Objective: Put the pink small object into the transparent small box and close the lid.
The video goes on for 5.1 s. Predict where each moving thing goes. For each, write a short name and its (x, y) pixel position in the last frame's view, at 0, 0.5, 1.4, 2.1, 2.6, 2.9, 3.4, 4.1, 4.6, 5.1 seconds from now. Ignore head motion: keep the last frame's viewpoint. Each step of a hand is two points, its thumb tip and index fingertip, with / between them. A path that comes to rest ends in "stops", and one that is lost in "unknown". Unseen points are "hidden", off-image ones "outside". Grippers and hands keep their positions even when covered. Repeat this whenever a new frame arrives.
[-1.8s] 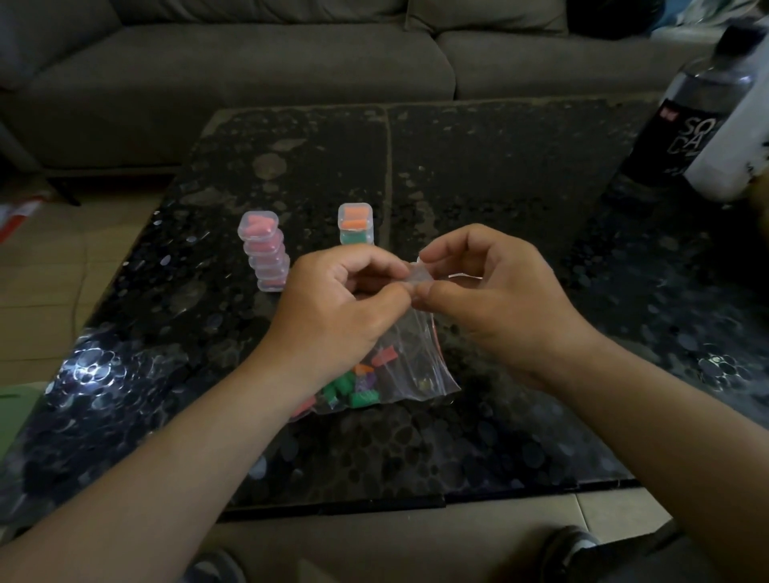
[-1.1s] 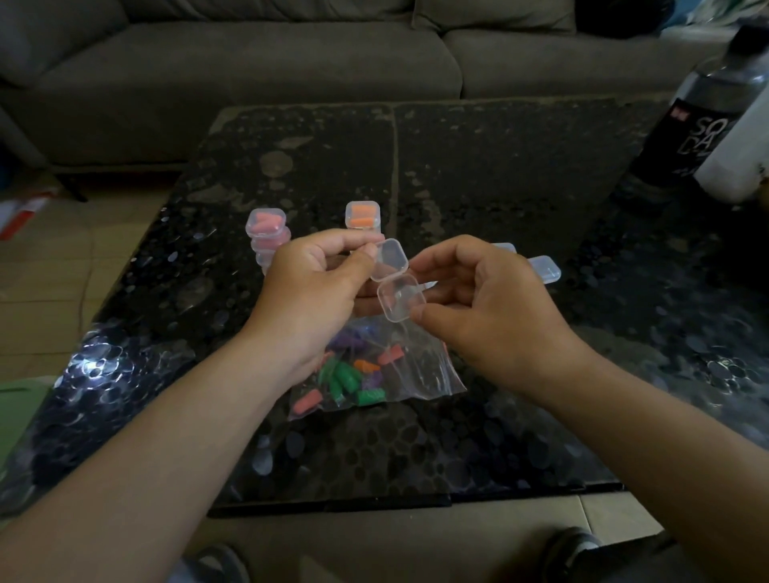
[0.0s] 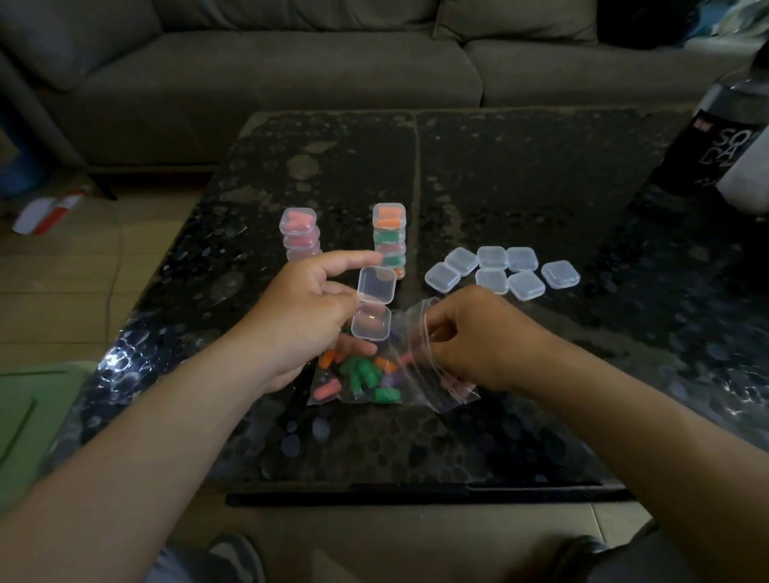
small transparent hinged box: (373, 313) (377, 316) (395, 306) (388, 300) (335, 302) (314, 314) (321, 327) (337, 329) stops
pink foam earplug: (406, 358) (408, 352) (405, 296) (400, 308) (339, 302) (318, 312) (326, 326) (341, 330) stops
clear zip bag of colorful earplugs: (389, 363) (388, 361) (387, 364) (387, 364) (387, 364) (378, 361) (359, 372) stops
left hand: (363, 302)/(392, 261) (368, 306)/(392, 267) (391, 298)/(406, 253) (394, 315)/(399, 260) (345, 301)/(337, 252) (329, 313)/(322, 271) (333, 327)/(328, 286) (348, 330)/(344, 289) stops
right hand: (414, 352)/(412, 359) (415, 345)/(415, 347) (409, 299)/(394, 265) (398, 312)/(381, 278) (450, 297)/(443, 293) (424, 325)/(417, 340) (381, 355)/(371, 369) (383, 337)/(362, 352) (379, 338)/(369, 356) (374, 345)/(373, 355)

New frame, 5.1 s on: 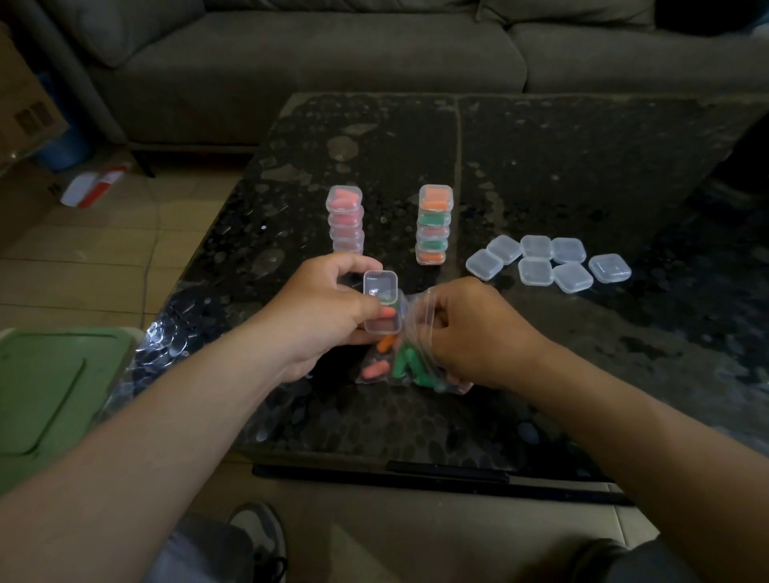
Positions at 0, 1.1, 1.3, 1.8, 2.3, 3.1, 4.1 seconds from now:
small transparent hinged box: (381, 310) (377, 302) (383, 293) (412, 294) (412, 295) (409, 289) (429, 285)
pink foam earplug: (386, 311) (382, 304) (388, 293) (416, 292) (415, 292) (410, 290) hidden
pink foam earplug: hidden (463, 303) (458, 297) (446, 282) (419, 302) (411, 300) hidden
clear zip bag of colorful earplugs: (413, 345) (437, 330) (428, 344) stops
left hand: (391, 311)/(387, 271) (384, 302)/(383, 260) (390, 292)/(387, 248) (424, 292)/(410, 244) (423, 296)/(413, 242) (410, 268)/(414, 237) (422, 297)/(437, 276)
right hand: (414, 327)/(413, 337) (472, 287)/(474, 291) (476, 280)/(474, 268) (452, 280)/(444, 276) (427, 300)/(419, 294) (439, 293)/(432, 257) (434, 290)/(431, 277)

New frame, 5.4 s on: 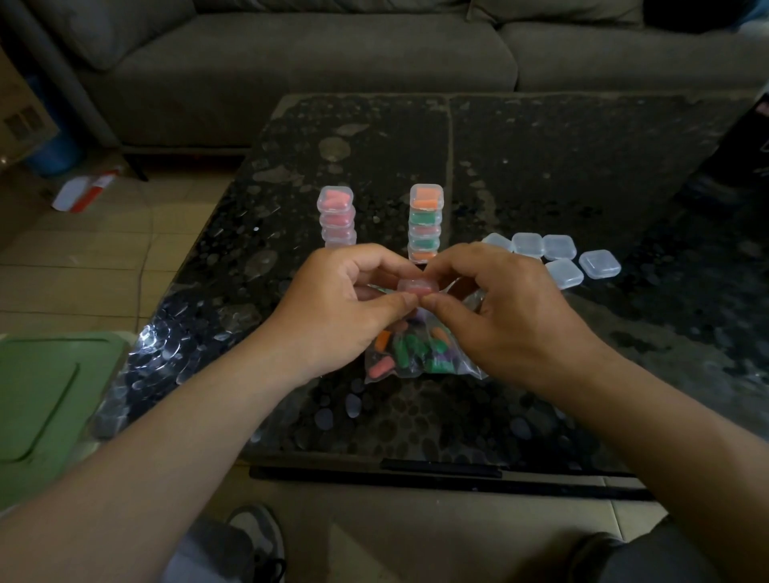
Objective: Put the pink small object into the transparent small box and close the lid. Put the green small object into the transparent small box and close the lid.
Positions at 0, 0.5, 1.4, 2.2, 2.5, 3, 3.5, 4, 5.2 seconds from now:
small transparent hinged box: (417, 288) (417, 290) (363, 177) (332, 171) (330, 175) (327, 176) (341, 178) stops
small transparent hinged box: (565, 274) (565, 274) (565, 274) (565, 274) (565, 274) (565, 274) (565, 274) hidden (518, 239)
left hand: (410, 301)/(426, 281) (410, 302)/(424, 284) (338, 216)/(329, 163) (330, 222)/(318, 165) (318, 228)/(312, 168) (317, 230)/(309, 168) (334, 213)/(339, 167) (455, 252)/(468, 232) (476, 249)/(486, 237)
right hand: (424, 297)/(419, 285) (425, 297)/(421, 287) (386, 239)/(374, 168) (357, 264)/(333, 158) (355, 264)/(329, 161) (356, 269)/(323, 171) (387, 239)/(358, 212) (509, 233)/(495, 230) (508, 240)/(521, 219)

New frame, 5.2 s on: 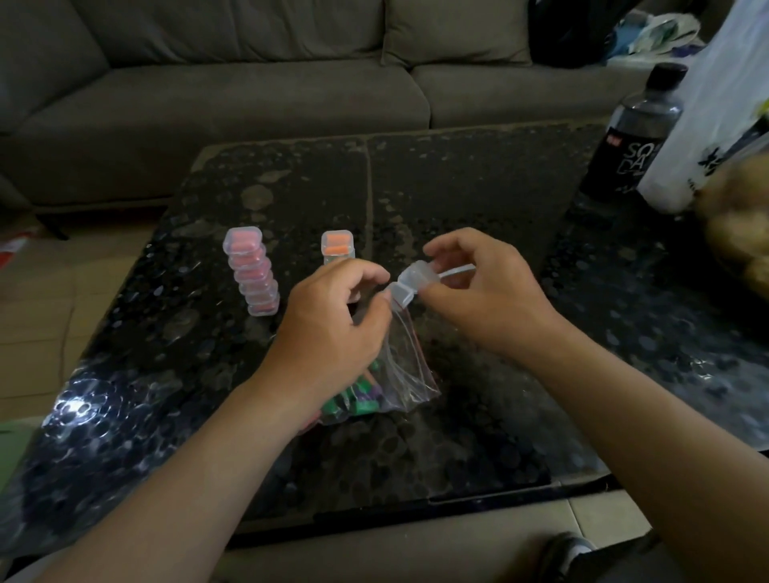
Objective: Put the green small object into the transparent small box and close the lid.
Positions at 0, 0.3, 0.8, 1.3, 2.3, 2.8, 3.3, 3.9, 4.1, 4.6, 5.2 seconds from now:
small transparent hinged box: (418, 276) (387, 275) (353, 294) (359, 284) (335, 310) (342, 331) (346, 333) (345, 333) (346, 333) (355, 329) (356, 317)
green foam earplug: (366, 359) (366, 359) (366, 359) (366, 359) (366, 359) (366, 359) (374, 348) (383, 335) (387, 330) (360, 323) (351, 324)
clear zip bag of colorful earplugs: (379, 373) (379, 373) (379, 373) (379, 373) (379, 373) (362, 372) stops
left hand: (383, 290)/(390, 277) (378, 291)/(379, 261) (353, 300)/(353, 279) (348, 288)/(356, 277) (334, 299)/(332, 268) (344, 324)/(345, 293) (347, 328)/(350, 297) (347, 328)/(350, 298) (347, 328)/(350, 298) (359, 318)/(361, 300) (355, 311)/(364, 298)
right hand: (411, 278)/(421, 256) (396, 276)/(381, 266) (367, 284)/(349, 277) (354, 298)/(351, 269) (401, 312)/(394, 300) (385, 345)/(377, 355) (372, 351)/(368, 353) (383, 353)/(385, 350) (395, 334)/(391, 324) (373, 322)/(357, 315) (365, 322)/(351, 315)

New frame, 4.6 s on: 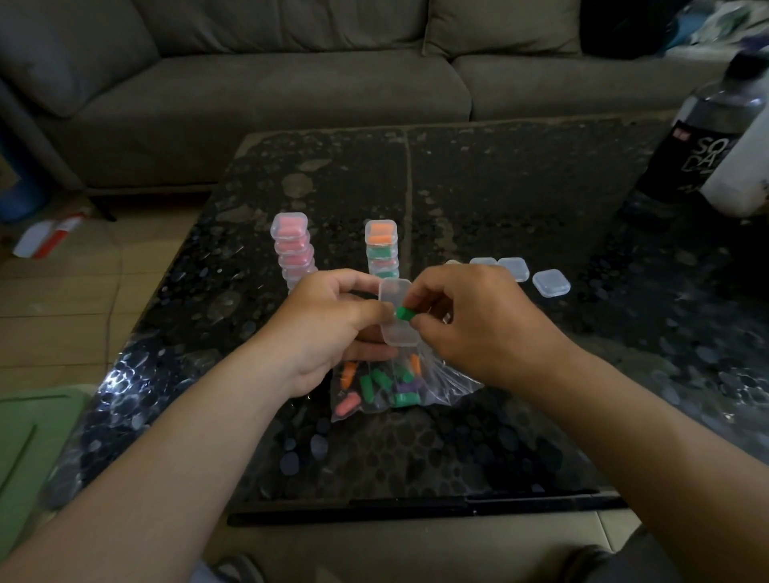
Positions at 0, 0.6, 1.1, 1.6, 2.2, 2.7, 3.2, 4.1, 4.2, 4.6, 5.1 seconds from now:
small transparent hinged box: (398, 320) (401, 307) (393, 311) (384, 327) (388, 332) (388, 331) (385, 322) (392, 297) stops
green foam earplug: (405, 314) (396, 314) (398, 312) (390, 328) (394, 334) (393, 331) (389, 323) (395, 298) (394, 299) (396, 295) (395, 292)
green foam earplug: (402, 373) (402, 373) (402, 373) (402, 373) hidden hidden hidden (406, 301) (405, 304) (401, 307) (399, 302)
clear zip bag of colorful earplugs: (401, 365) (401, 365) (401, 365) (401, 366) (395, 380) (393, 379) (398, 368) stops
left hand: (401, 310)/(403, 292) (399, 302)/(408, 290) (400, 309)/(398, 289) (388, 322)/(393, 306) (387, 329)/(396, 310) (389, 328)/(395, 310) (386, 321)/(388, 305) (392, 297)/(394, 284) (395, 294)/(395, 284) (397, 295)/(397, 283) (393, 289)/(395, 273)
right hand: (416, 314)/(400, 306) (409, 314)/(394, 305) (420, 297)/(409, 295) (447, 354)/(431, 358) (430, 380)/(413, 390) (410, 384)/(409, 384) (423, 356)/(415, 349) (420, 298)/(398, 289) (418, 300)/(394, 293) (416, 305)/(397, 295) (422, 291)/(407, 285)

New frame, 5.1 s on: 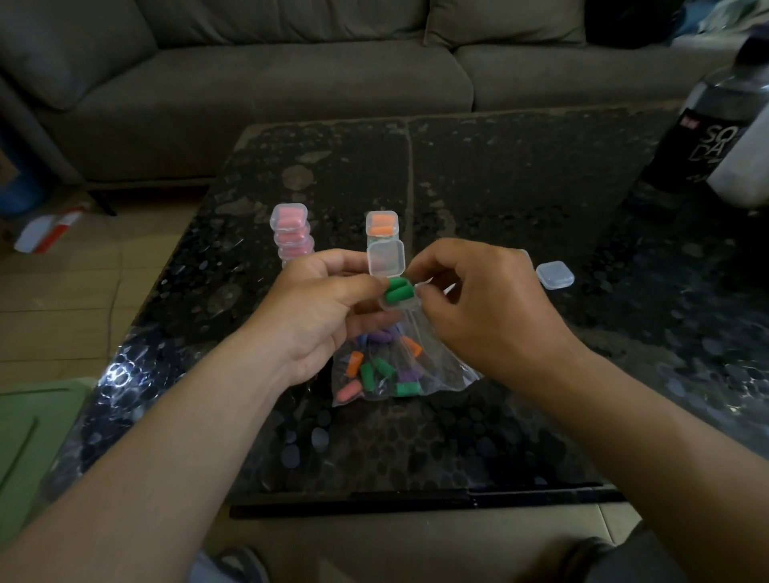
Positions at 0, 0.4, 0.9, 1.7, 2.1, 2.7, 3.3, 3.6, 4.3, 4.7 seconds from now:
small transparent hinged box: (393, 282) (393, 276) (417, 275) (408, 267) (400, 269) (404, 274) (403, 272) (408, 237) (381, 203) (380, 208)
left hand: (394, 281)/(396, 265) (390, 272)/(397, 253) (392, 264)/(404, 257) (397, 274)/(407, 252) (388, 280)/(404, 251) (400, 287)/(410, 257) (401, 282)/(406, 246) (395, 262)/(385, 211) (382, 265)/(359, 195) (381, 270)/(368, 202)
right hand: (424, 283)/(408, 276) (416, 293)/(401, 232) (412, 295)/(399, 232) (411, 283)/(417, 264) (412, 277)/(408, 258) (412, 281)/(406, 262) (415, 278)/(410, 261) (419, 250)/(414, 225) (407, 278)/(388, 201) (408, 282)/(391, 208)

